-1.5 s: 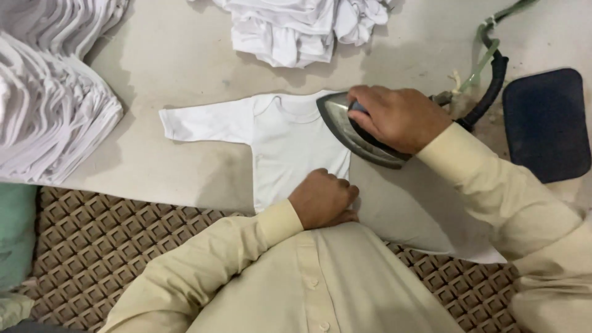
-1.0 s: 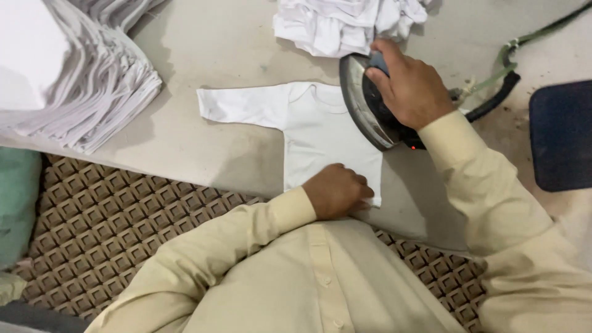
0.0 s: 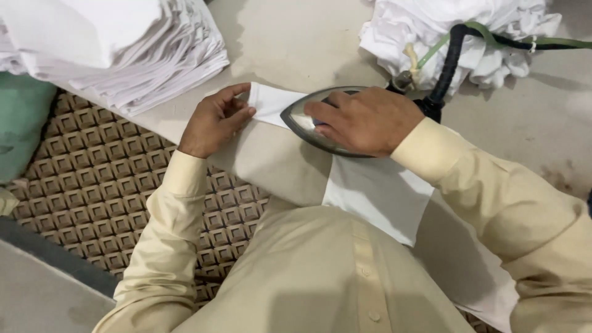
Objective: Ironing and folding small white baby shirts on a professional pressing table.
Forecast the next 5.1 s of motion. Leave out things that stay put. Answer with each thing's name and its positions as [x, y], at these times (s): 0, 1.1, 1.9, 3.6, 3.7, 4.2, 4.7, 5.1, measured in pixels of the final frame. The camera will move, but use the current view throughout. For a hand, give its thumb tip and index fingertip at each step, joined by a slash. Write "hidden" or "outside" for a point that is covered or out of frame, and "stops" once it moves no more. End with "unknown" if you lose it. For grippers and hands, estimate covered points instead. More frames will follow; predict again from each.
steam iron: [342, 120] [363, 137] [345, 210] hidden outside hidden hidden hidden
white baby shirt: [379, 176] [375, 181] [378, 173] [385, 174] [385, 173] [230, 141] outside outside
left hand: [247, 111]/[246, 89] [257, 109]/[230, 87] [257, 111]/[233, 89] [315, 117]/[293, 87] [280, 92]/[251, 80] outside outside outside
right hand: [318, 130]/[305, 106] [361, 95]/[370, 82] [342, 190]/[352, 169] unknown

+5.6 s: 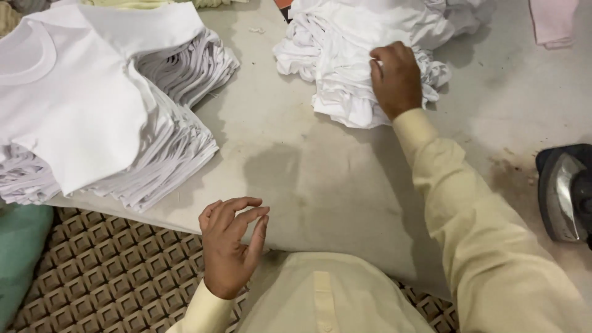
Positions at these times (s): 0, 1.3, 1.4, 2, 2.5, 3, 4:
white baby shirt: [365, 65] [323, 203] [320, 209] [313, 220] [395, 219] [378, 210] [375, 196]
left hand: [263, 219]/[268, 212] [286, 243]/[279, 220] [287, 255]/[286, 249] [273, 246]/[273, 239] [232, 202]/[219, 171] [314, 169]/[327, 156] [286, 136]/[283, 129]
right hand: [374, 61]/[373, 56] [356, 257]/[361, 250] [352, 261]/[353, 251] [338, 269]/[340, 258] [552, 270]/[584, 209] [486, 209]/[464, 188] [430, 139]/[424, 123]

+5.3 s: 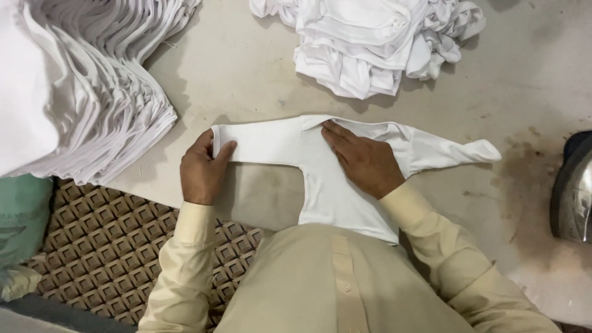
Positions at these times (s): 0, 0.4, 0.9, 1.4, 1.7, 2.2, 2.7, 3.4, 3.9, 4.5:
steam iron: [575, 194] [575, 194] [575, 194] [575, 194] [575, 194] [575, 194] [575, 194] [575, 194] outside [440, 168]
left hand: [233, 143]/[220, 132] [241, 158]/[211, 136] [348, 159]/[331, 118] [326, 243]/[322, 235] [370, 160]/[378, 153] [385, 132]/[378, 134] [381, 127]/[384, 121] [417, 172]/[412, 130] [416, 172]/[413, 128] [375, 155]/[362, 107]
right hand: [338, 148]/[323, 133] [348, 149]/[336, 133] [296, 246]/[306, 242] [374, 246]/[376, 237] [479, 181]/[512, 150] [487, 147]/[497, 140] [492, 157]/[492, 137] [437, 159]/[439, 143] [575, 166]/outside [448, 176]/[450, 150]

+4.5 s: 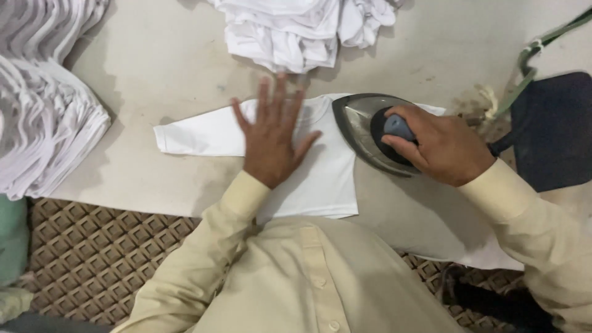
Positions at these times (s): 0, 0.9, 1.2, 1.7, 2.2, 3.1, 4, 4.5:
steam iron: [393, 136] [272, 118] [203, 143] [263, 185] [265, 145] [442, 225] [554, 153] [554, 153]
white baby shirt: [303, 162] [288, 167] [279, 180] [270, 170] [282, 185] [299, 169] [302, 160] outside
left hand: [323, 130]/[301, 81] [167, 158]/[150, 137] [154, 164]/[132, 142] [155, 157]/[123, 149] [157, 158]/[126, 145] [305, 205]/[290, 160] [155, 121]/[158, 123] outside
right hand: [389, 143]/[389, 116] [239, 136]/[237, 110] [155, 164]/[156, 138] [222, 201]/[222, 172] [219, 131]/[236, 119] [467, 182]/[451, 195] [386, 119]/[388, 89] outside

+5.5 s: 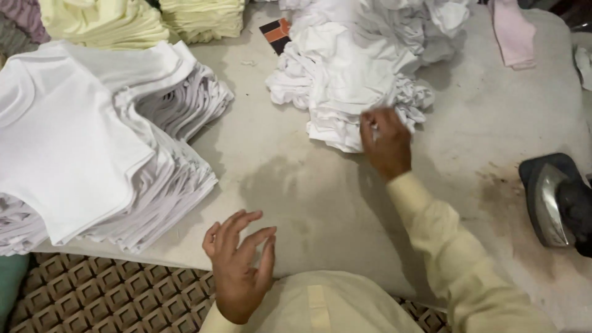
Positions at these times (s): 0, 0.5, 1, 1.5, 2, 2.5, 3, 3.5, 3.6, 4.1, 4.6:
white baby shirt: hidden [387, 110] [363, 217] [347, 225] [399, 215] [422, 161] [380, 222] [378, 223] [376, 225] [372, 221] [372, 227]
left hand: [271, 241]/[274, 232] [344, 225]/[337, 208] [334, 246]/[334, 233] [280, 231]/[285, 222] [334, 232]/[345, 216] [364, 206]/[372, 188] [325, 215]/[329, 208] [284, 200]/[270, 208] [287, 199]/[272, 203] [275, 196]/[266, 191] [279, 207]/[258, 185]
right hand: [364, 117]/[366, 120] [391, 158]/[395, 149] [402, 257]/[408, 252] [417, 263]/[423, 257] [498, 241]/[478, 234] [509, 214]/[474, 208] [436, 219]/[433, 211] [460, 205]/[464, 197] [406, 205]/[402, 197] [359, 179]/[360, 177] [366, 212]/[359, 205]

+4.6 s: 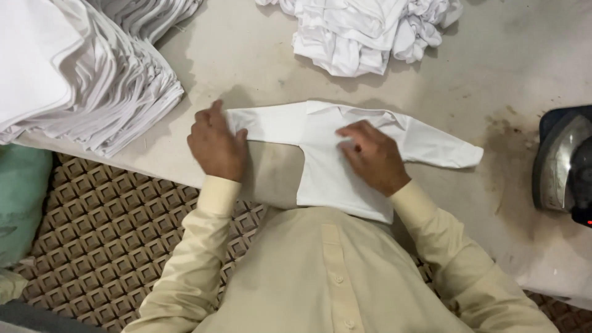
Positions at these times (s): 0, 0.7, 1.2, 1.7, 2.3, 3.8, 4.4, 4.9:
steam iron: [567, 166] [567, 166] [567, 166] [567, 166] [567, 166] [404, 146] [336, 124] [255, 124]
white baby shirt: [347, 165] [350, 163] [358, 167] [358, 161] [362, 158] [363, 147] [340, 163] [327, 167]
left hand: [252, 132]/[228, 104] [326, 218]/[332, 192] [381, 123]/[389, 117] [383, 116]/[377, 112] [401, 128]/[410, 107] [263, 121]/[243, 100] [232, 125]/[227, 109] [195, 123]/[188, 111]
right hand: [340, 148]/[334, 139] [382, 226]/[389, 219] [484, 153]/[502, 140] [481, 159]/[488, 141] [469, 159]/[478, 141] [404, 120]/[417, 107] [318, 125]/[318, 104] [214, 117]/[227, 104]

